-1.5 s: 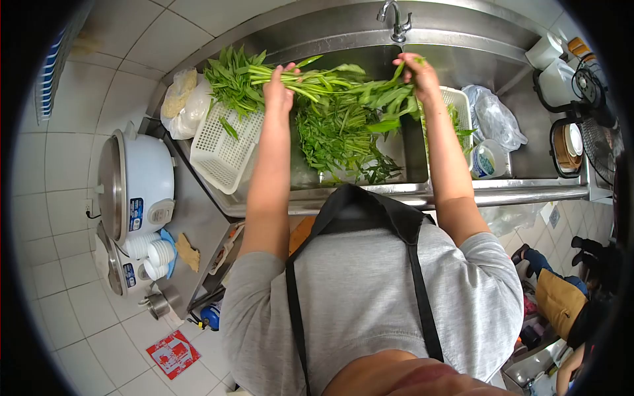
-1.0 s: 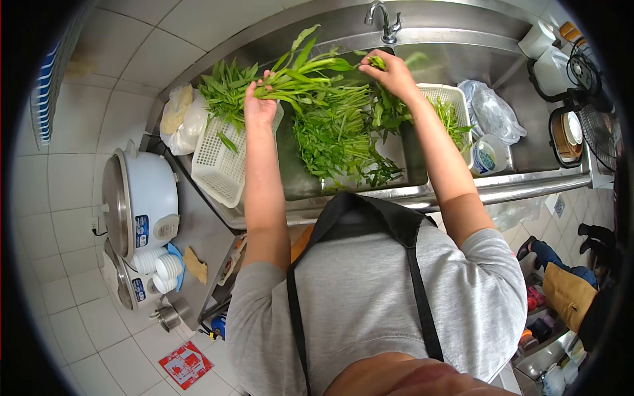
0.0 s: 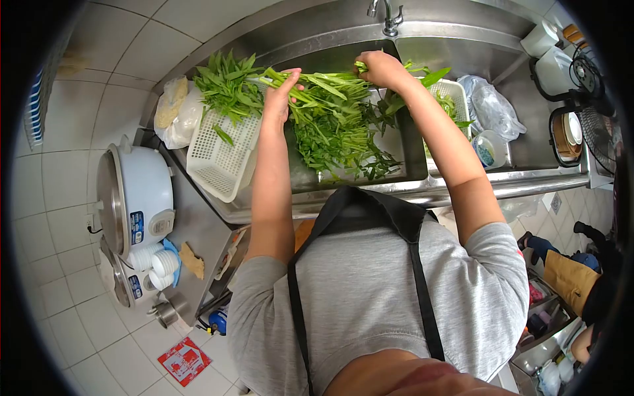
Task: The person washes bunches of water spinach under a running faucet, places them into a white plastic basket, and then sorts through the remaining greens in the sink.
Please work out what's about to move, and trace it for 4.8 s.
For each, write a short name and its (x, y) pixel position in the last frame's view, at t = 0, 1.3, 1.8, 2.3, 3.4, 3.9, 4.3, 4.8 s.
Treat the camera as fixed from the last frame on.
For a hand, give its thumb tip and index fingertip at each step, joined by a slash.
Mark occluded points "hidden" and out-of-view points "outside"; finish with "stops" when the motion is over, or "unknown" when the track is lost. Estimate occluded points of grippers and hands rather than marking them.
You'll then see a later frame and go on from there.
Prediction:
bunch of water spinach stalks: (312, 91) (312, 96) (321, 101) (320, 108) (301, 98) (331, 91) (329, 93) (309, 89)
bunch of leafy water spinach tips: (398, 94) (457, 104) (416, 120) (386, 120) (437, 73) (433, 93) (482, 119) (470, 123)
left hand: (297, 70)/(298, 68) (301, 80)/(298, 68) (291, 94)/(293, 85) (292, 97)/(292, 91) (282, 75)/(288, 77) (331, 74)/(333, 63) (328, 83)/(330, 80) (270, 65)/(282, 62)
right hand: (364, 74)/(356, 62) (435, 70)/(436, 60) (388, 92)/(388, 86) (350, 108)/(348, 106) (438, 40)/(437, 41) (396, 74)/(399, 66) (461, 90)/(465, 86) (448, 92)/(454, 86)

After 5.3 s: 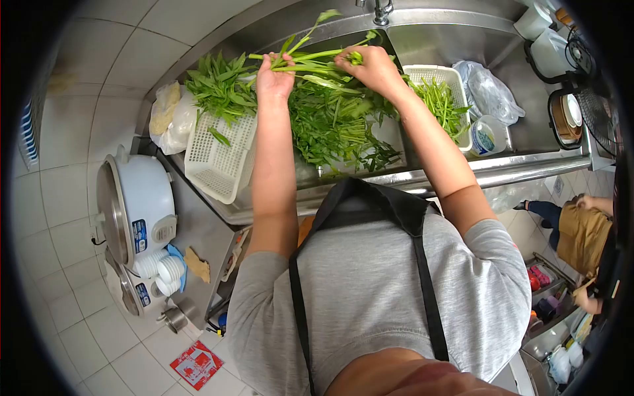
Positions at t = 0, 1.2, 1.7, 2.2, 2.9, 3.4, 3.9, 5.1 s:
bunch of water spinach stalks: (305, 66) (281, 58) (281, 52) (351, 35) hidden hidden hidden hidden
bunch of leafy water spinach tips: (376, 97) (411, 69) (421, 70) (491, 66) (501, 72) (448, 17) (455, 29) (355, 78)
left hand: (261, 54)/(272, 52) (250, 38)/(256, 36) (232, 45)/(244, 35) (305, 12)/(322, 8) (450, 61)/(446, 64) (364, 10)/(367, 9) (364, 10)/(369, 8) (361, 48)/(362, 51)
right hand: (339, 62)/(341, 54) (453, 22)/(436, 13) (428, 23)/(418, 21) (498, 29)/(499, 20) (509, 34)/(506, 33) (403, 4)/outside (409, 12)/(403, 1) (341, 24)/(362, 27)

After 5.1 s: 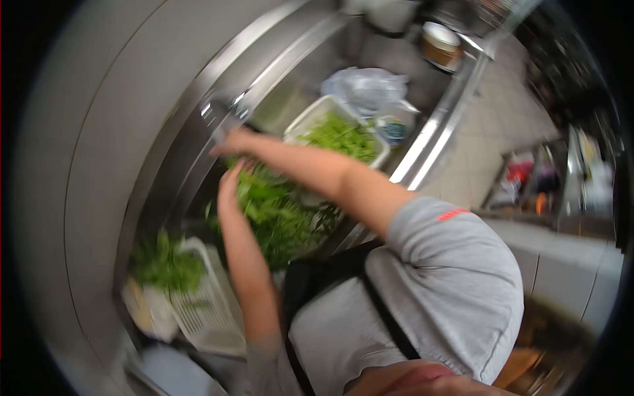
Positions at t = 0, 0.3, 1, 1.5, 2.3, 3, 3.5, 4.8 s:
bunch of leafy water spinach tips: (258, 188) (262, 164) (244, 198) (251, 172) (249, 160) (254, 146) (249, 134) (242, 167)
left hand: (242, 159)/(245, 158) (237, 149)/(238, 146) (215, 185)/(211, 187) (216, 163)/(215, 166) (211, 188)/(205, 187) (234, 144)/(235, 143) (242, 175)/(247, 171) (212, 185)/(232, 165)
right hand: (212, 153)/(230, 137) (219, 142)/(220, 138) (204, 142)/(209, 145) (207, 149)/(214, 153) (211, 142)/(214, 143) (221, 144)/(221, 141) (219, 120)/(226, 121) (221, 172)/(218, 168)

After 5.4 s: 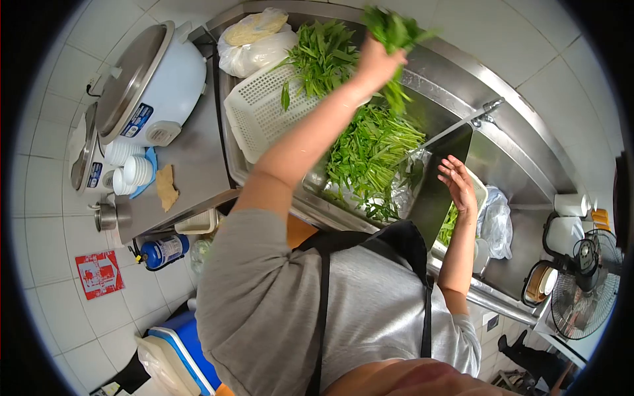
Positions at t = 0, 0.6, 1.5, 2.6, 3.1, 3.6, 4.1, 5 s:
bunch of leafy water spinach tips: (392, 45) (354, 60) (354, 74) (354, 74) (354, 74) (354, 74) (354, 74) hidden
thick bunch of water spinach: hidden hidden hidden (363, 184) (361, 190) (370, 188) (423, 138) (408, 145)
left hand: (405, 56)/(401, 42) (369, 81)/(344, 65) (402, 138)/(401, 139) (372, 185)/(376, 184) (366, 191)/(369, 190) (374, 191)/(378, 191) (438, 126)/(441, 120) (408, 112)/(404, 109)
right hand: (455, 169)/(450, 155) (452, 160)/(446, 155) (505, 117)/(499, 114) (470, 211)/(475, 204) (473, 223)/(479, 214) (476, 219)/(482, 210) (458, 191)/(460, 182) (454, 158)/(458, 152)

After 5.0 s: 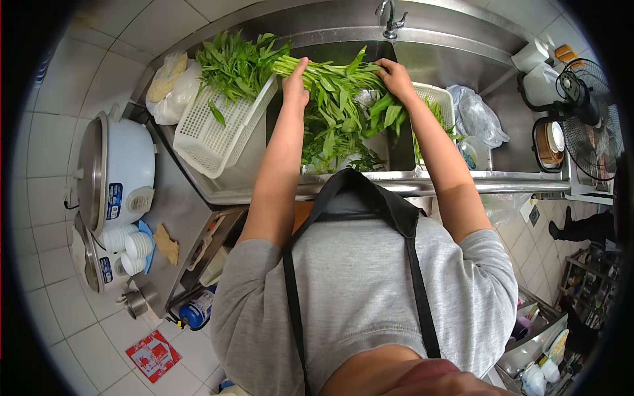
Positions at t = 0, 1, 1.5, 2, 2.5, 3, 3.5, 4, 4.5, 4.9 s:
thick bunch of water spinach: (327, 84) (329, 92) (313, 108) (323, 95) (320, 92) (320, 92) (321, 93) (317, 88) (316, 88) (323, 88)
left hand: (306, 58)/(305, 59) (324, 65)/(317, 63) (307, 78)/(302, 76) (304, 65)/(302, 68) (304, 64)/(301, 63) (300, 62)/(292, 66) (310, 72)/(305, 71) (301, 68)/(296, 67) (299, 70)/(295, 70) (315, 72)/(310, 70)
right hand: (374, 69)/(376, 63) (360, 66)/(360, 63) (404, 42)/(403, 40) (352, 76)/(352, 82) (361, 79)/(354, 79) (352, 80)/(353, 77) (358, 69)/(354, 74) (379, 61)/(377, 63) (357, 72)/(356, 72) (350, 63)/(349, 62)

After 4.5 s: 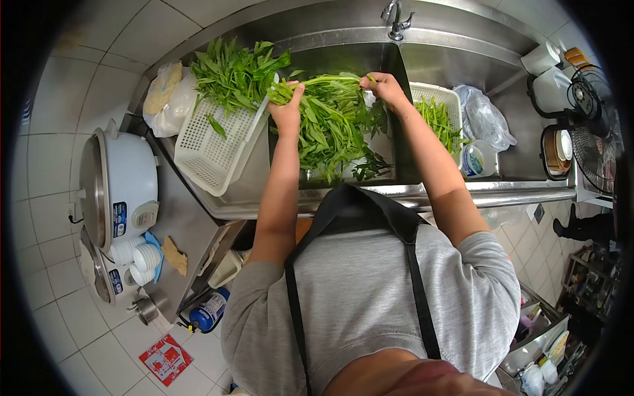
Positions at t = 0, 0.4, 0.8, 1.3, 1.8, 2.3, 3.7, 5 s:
thick bunch of water spinach: (319, 101) (327, 103) (329, 105) (329, 105) (329, 103) (335, 99) (337, 106) (332, 101)
small handful of water spinach sprigs: hidden hidden hidden (382, 99) (378, 120) (382, 113) (400, 130) (385, 108)
left hand: (301, 84)/(296, 83) (317, 86)/(312, 83) (321, 90)/(316, 87) (319, 91)/(314, 89) (316, 91)/(314, 86) (333, 82)/(329, 78) (337, 87)/(332, 81) (319, 78)/(313, 76)
right hand: (362, 81)/(361, 82) (355, 74)/(353, 72) (347, 82)/(348, 81) (377, 64)/(376, 68) (366, 94)/(366, 99) (356, 84)/(358, 79) (370, 98)/(373, 102) (368, 67)/(367, 69)

